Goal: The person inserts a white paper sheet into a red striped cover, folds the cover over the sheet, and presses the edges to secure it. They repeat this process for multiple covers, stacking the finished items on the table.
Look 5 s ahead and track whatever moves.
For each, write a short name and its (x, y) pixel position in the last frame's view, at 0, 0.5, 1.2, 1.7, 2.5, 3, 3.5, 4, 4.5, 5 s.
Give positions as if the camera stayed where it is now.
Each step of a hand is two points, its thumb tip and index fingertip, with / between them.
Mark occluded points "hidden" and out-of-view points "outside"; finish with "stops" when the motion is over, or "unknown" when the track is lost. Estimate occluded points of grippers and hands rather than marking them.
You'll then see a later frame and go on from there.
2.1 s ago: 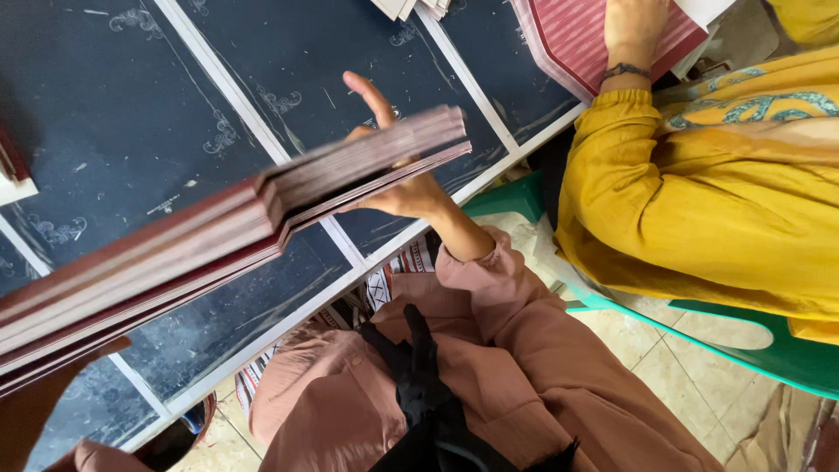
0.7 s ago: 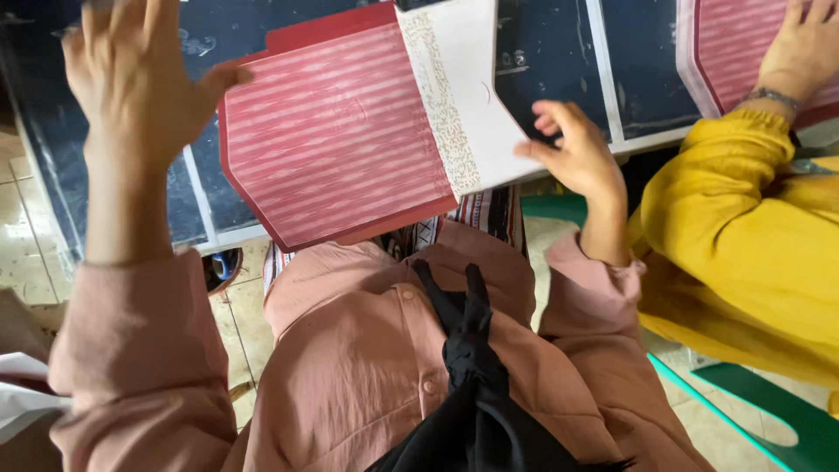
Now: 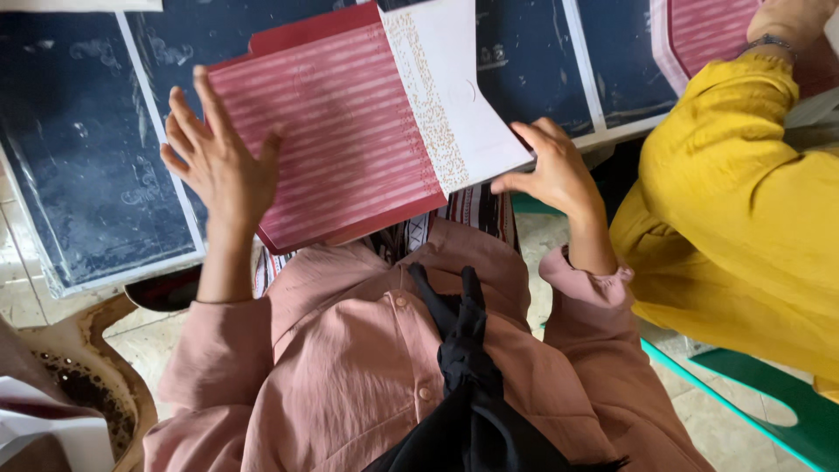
stack of red striped covers with white flaps: (361, 118) (345, 124) (332, 130) (347, 128) (346, 126) (325, 116) (331, 117) (334, 122) (324, 124) (303, 120)
left hand: (287, 120)/(198, 73) (382, 148)/(365, 93) (376, 140)/(362, 92) (346, 157)/(406, 121) (354, 162)/(398, 143) (331, 151)/(365, 118) (335, 144)/(374, 105) (370, 156)/(408, 140) (348, 150)/(387, 126) (343, 148)/(379, 115)
right hand: (496, 184)/(515, 126) (438, 141)/(485, 90) (409, 94)/(395, 31) (411, 117)/(404, 73) (469, 95)/(463, 93) (452, 59)/(442, 26) (368, 127)/(359, 73) (412, 30)/outside (448, 92)/(442, 58) (383, 74)/(384, 32)

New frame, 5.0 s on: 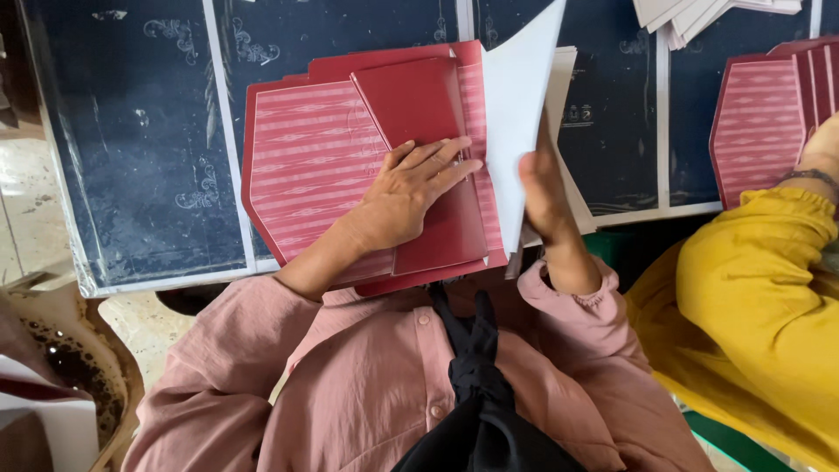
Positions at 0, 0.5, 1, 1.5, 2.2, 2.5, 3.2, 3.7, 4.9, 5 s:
stack of red striped covers with white flaps: (400, 164) (397, 155) (429, 153) (448, 166) (463, 149) (465, 149) (449, 159) (427, 176) (422, 174) (423, 168)
left hand: (424, 191)/(471, 168) (461, 186)/(489, 166) (436, 159)/(458, 153) (484, 195)/(521, 182) (469, 203)/(497, 180) (462, 202)/(489, 180) (448, 147)/(474, 127) (442, 195)/(498, 188) (462, 178)/(474, 133) (461, 178)/(474, 133)
right hand: (520, 157)/(515, 100) (550, 155)/(577, 172) (469, 164)/(493, 89) (514, 184)/(563, 145) (532, 170)/(593, 154) (590, 147)/(581, 148) (459, 153)/(467, 106) (536, 82)/(581, 47) (541, 77)/(573, 39) (574, 76)/(596, 32)

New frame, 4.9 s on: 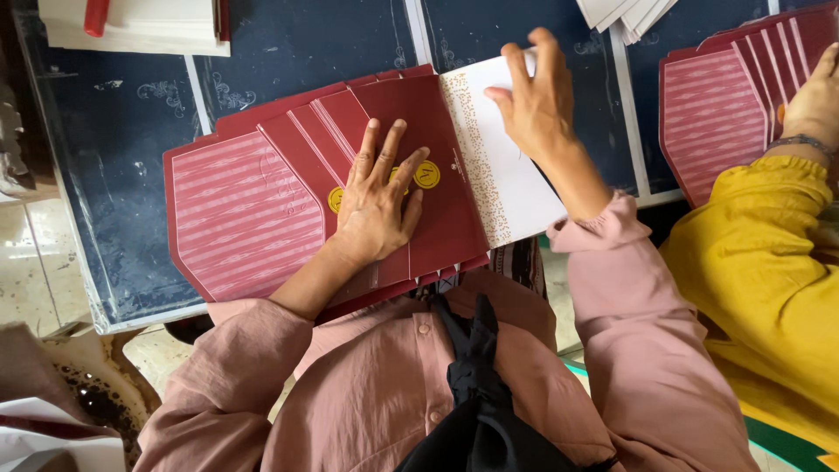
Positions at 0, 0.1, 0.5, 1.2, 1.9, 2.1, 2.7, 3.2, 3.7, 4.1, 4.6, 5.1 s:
stack of red striped covers with white flaps: (361, 190) (356, 185) (343, 178) (412, 185) (479, 179) (480, 238) (425, 168) (419, 170) (404, 177) (410, 169) stops
batch of red striped covers with white flaps: hidden hidden hidden hidden (499, 156) (563, 71) (474, 7) stops
left hand: (420, 191)/(425, 149) (419, 190)/(425, 148) (417, 192)/(420, 161) (358, 185)/(374, 160) (476, 264)/(451, 186) (446, 286)/(398, 215) (470, 204)/(472, 149) (458, 197)/(443, 142) (449, 201)/(439, 148) (391, 149)/(380, 114) (419, 197)/(478, 179) (416, 190)/(469, 163)
right hand: (489, 89)/(509, 52) (516, 85)/(526, 43) (436, 161)/(443, 94) (529, 295)/(521, 207) (549, 191)/(537, 167) (623, 110)/(651, 72) (482, 106)/(523, 61) (476, 97)/(515, 51) (525, 160)/(508, 151) (412, 212)/(421, 129) (481, 92)/(512, 55) (533, 107)/(531, 73)

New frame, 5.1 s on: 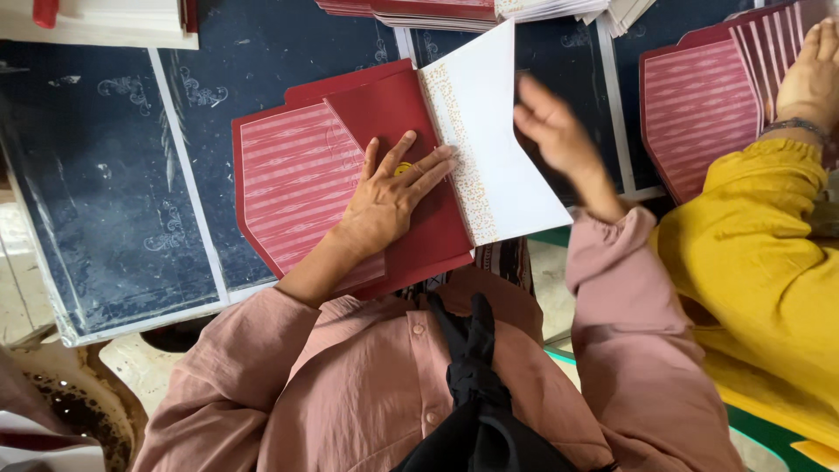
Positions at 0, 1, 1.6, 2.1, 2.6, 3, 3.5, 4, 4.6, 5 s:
stack of red striped covers with white flaps: (387, 170) (372, 188) (360, 188) (359, 186) (370, 185) (361, 180) (382, 208) (379, 298) (404, 179) (384, 177)
left hand: (398, 190)/(451, 162) (415, 223)/(447, 203) (408, 211)/(435, 193) (374, 167)/(369, 128) (377, 181)/(411, 149) (385, 184)/(410, 151) (352, 177)/(311, 129) (487, 293)/(465, 215) (442, 216)/(441, 164) (438, 214)/(438, 164)
right hand: (515, 105)/(513, 69) (471, 90)/(501, 60) (507, 155)/(486, 115) (381, 173)/(388, 119) (485, 81)/(510, 58) (463, 169)/(455, 105) (482, 236)/(454, 161) (544, 157)/(561, 136) (528, 150)/(550, 115) (477, 157)/(470, 87)

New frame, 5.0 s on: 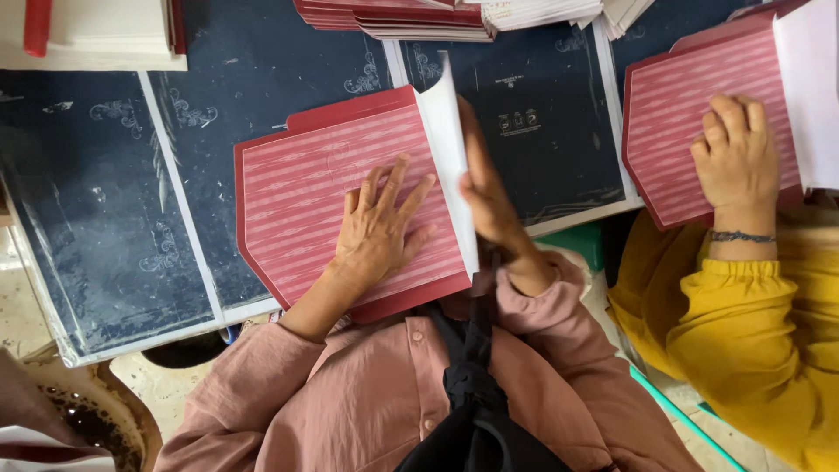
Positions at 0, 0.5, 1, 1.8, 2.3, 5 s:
stack of red striped covers with white flaps: (367, 199) (365, 210) (374, 195) (386, 175) (373, 146) (362, 227)
left hand: (429, 230)/(428, 179) (398, 229)/(393, 185) (245, 209)/(226, 181) (291, 208)/(335, 239) (311, 215)/(267, 122) (289, 193)/(250, 155)
right hand: (457, 180)/(453, 105) (421, 183)/(440, 132) unknown

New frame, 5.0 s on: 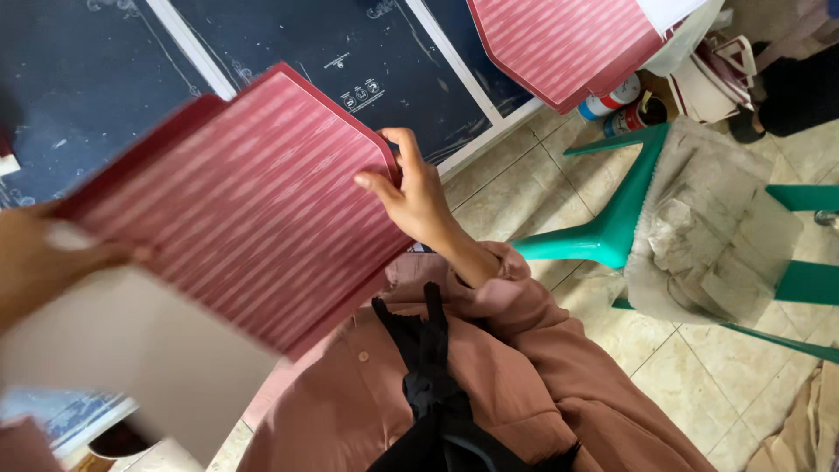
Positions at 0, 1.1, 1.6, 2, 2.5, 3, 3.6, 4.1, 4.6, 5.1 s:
stack of red striped covers with white flaps: (229, 243) (264, 238) (241, 252) (251, 255) (237, 263) (231, 273) (243, 256) (226, 282) stops
left hand: (157, 239)/(109, 220) (341, 239)/(322, 180) (220, 195)/(203, 163) (317, 219)/(321, 198) (292, 244)/(329, 213) (267, 243)/(276, 197) (309, 236)/(341, 201) (286, 254)/(318, 228) (263, 248)/(277, 208) (263, 249)/(274, 212)
right hand: (358, 178)/(380, 140) (363, 170)/(372, 151) (276, 254)/(259, 169) (331, 183)/(352, 135) (344, 174)/(377, 136) (313, 175)/(293, 154) (352, 184)/(379, 135) (357, 158)/(357, 155) (314, 180)/(314, 175) (334, 153)/(329, 135)

